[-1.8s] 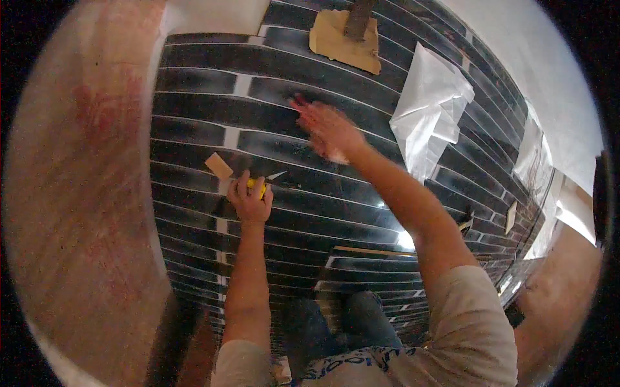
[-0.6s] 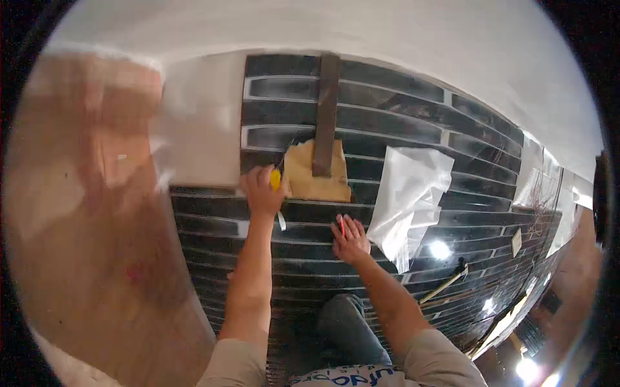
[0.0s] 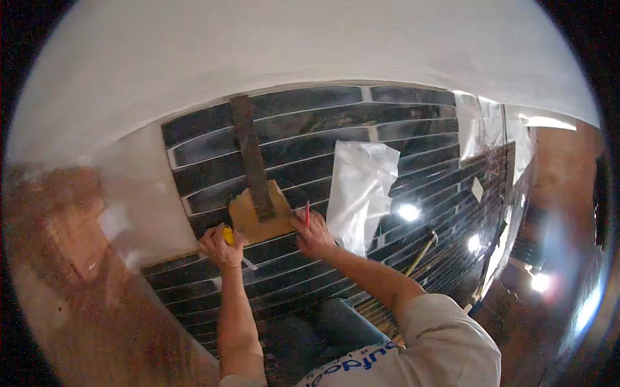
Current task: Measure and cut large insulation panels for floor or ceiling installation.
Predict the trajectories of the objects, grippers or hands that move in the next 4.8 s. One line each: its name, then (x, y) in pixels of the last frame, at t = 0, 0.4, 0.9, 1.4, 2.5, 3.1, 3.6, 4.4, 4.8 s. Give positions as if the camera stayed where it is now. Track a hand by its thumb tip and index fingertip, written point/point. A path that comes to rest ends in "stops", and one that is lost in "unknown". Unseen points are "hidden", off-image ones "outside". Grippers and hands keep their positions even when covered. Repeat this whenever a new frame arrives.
yellow tape measure: (228, 235) (225, 234) (211, 223) (182, 132) (188, 199) (223, 283) (227, 277) (229, 275) (230, 272)
red pencil: (307, 215) (309, 140) (301, 146) (319, 145) (324, 144) (324, 138) (328, 134) stops
crumpled white foam sheet: (361, 190) (371, 166) stops
left hand: (236, 230)/(223, 224) (234, 229)/(219, 223) (207, 216)/(205, 208) (171, 114)/(181, 121) (178, 183)/(183, 188) (211, 263)/(221, 265) (218, 253)/(226, 262) (220, 250)/(225, 258) (219, 255)/(224, 257)
right hand: (301, 238)/(293, 221) (294, 167)/(298, 145) (287, 171)/(289, 152) (299, 166)/(300, 147) (302, 167)/(304, 147) (298, 162)/(300, 144) (305, 156)/(306, 141) stops

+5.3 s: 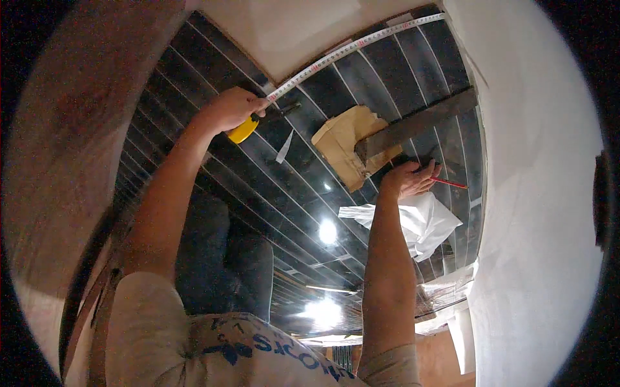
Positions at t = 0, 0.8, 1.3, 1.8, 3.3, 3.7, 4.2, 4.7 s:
yellow tape measure: (242, 129) (193, 78) (180, 61) (185, 57) (192, 53) stops
left hand: (269, 101)/(260, 115) (198, 47)/(200, 56) (187, 30)/(185, 42) (190, 29)/(184, 36) (199, 22)/(196, 32) (206, 21)/(200, 30) (201, 21)/(195, 30) (200, 23)/(195, 32)

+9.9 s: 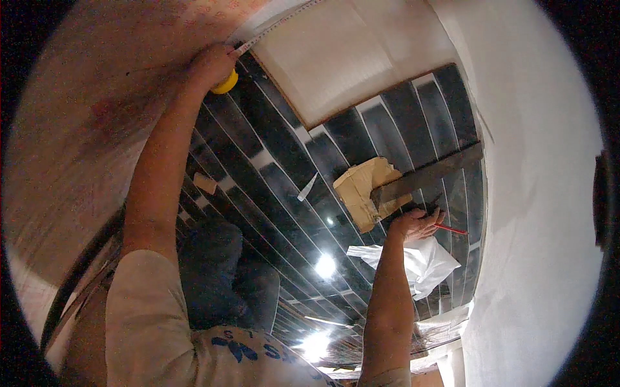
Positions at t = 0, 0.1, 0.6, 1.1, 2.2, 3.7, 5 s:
yellow tape measure: (226, 82) (228, 82) (229, 84) (227, 84) (225, 81) (226, 177) (209, 286)
red pencil: (451, 229) (451, 230) (452, 230) (451, 230) (450, 228) (281, 332) (179, 271)
left hand: (236, 53)/(231, 59) (237, 54)/(231, 57) (239, 53)/(233, 59) (237, 55)/(231, 59) (235, 52)/(229, 56) (239, 159)/(241, 162) (228, 310)/(222, 295)
right hand: (426, 209)/(438, 207) (427, 210)/(438, 207) (426, 212)/(438, 209) (425, 211)/(437, 208) (426, 209)/(436, 207) (262, 322)/(269, 317) (181, 264)/(184, 263)

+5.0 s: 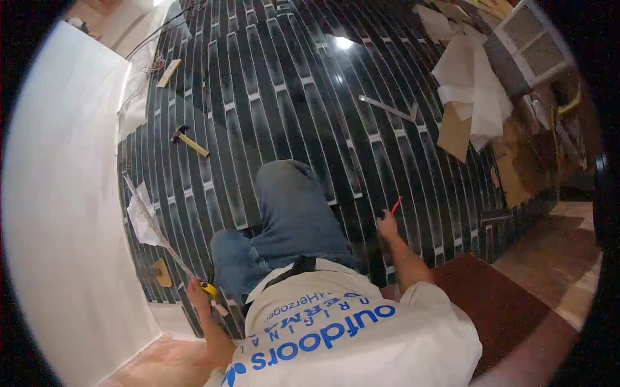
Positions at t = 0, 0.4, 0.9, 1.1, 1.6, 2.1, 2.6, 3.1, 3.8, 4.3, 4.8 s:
yellow tape measure: (208, 288) (216, 258) (201, 157) (227, 113) (231, 92) (232, 89) (214, 58) (215, 51) (217, 49) (222, 52) (225, 51)
red pencil: (395, 205) (425, 198) (353, 111) (320, 55) (297, 54) (299, 61) (300, 62) (299, 61) (298, 65) (305, 61) (307, 59)
left hand: (186, 282)/(195, 285) (204, 244)/(211, 247) (198, 140)/(201, 146) (226, 97)/(228, 104) (227, 83)/(230, 88) (228, 82)/(231, 88) (223, 52)/(220, 57) (226, 44)/(221, 49) (228, 43)/(225, 48) stops
right hand: (374, 220)/(378, 213) (407, 207)/(413, 200) (343, 130)/(345, 119) (308, 70)/(312, 61) (288, 63)/(292, 54) (289, 68)/(293, 59) (290, 68)/(294, 60) (290, 67)/(294, 59) (290, 69)/(293, 62) stops

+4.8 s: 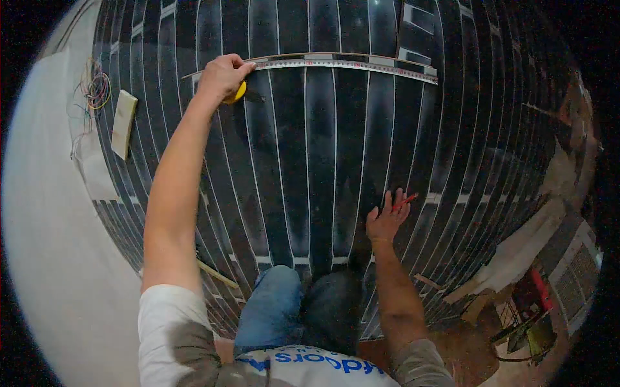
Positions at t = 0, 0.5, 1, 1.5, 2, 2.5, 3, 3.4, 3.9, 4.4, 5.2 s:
yellow tape measure: (235, 92) (230, 92) (232, 97) (240, 88) (244, 84) (247, 84) (244, 88) (238, 91) (235, 93) stops
red pencil: (405, 201) (455, 141) (457, 77) (464, 102) (453, 89) (296, 47) (309, 43) (305, 43) (306, 51) stops
left hand: (253, 64)/(241, 68) (247, 64)/(236, 70) (248, 68)/(237, 74) (261, 65)/(250, 67) (262, 60)/(252, 62) (266, 61)/(250, 63) (265, 63)/(253, 65) (257, 67)/(245, 70) stops
right hand: (377, 206)/(389, 190) (418, 144)/(430, 137) (436, 74)/(434, 75) (448, 80)/(465, 86) (471, 102)/(472, 90) (289, 41)/(287, 40) (286, 52)/(284, 46) (278, 53)/(283, 49) (281, 61)/(286, 54) stops

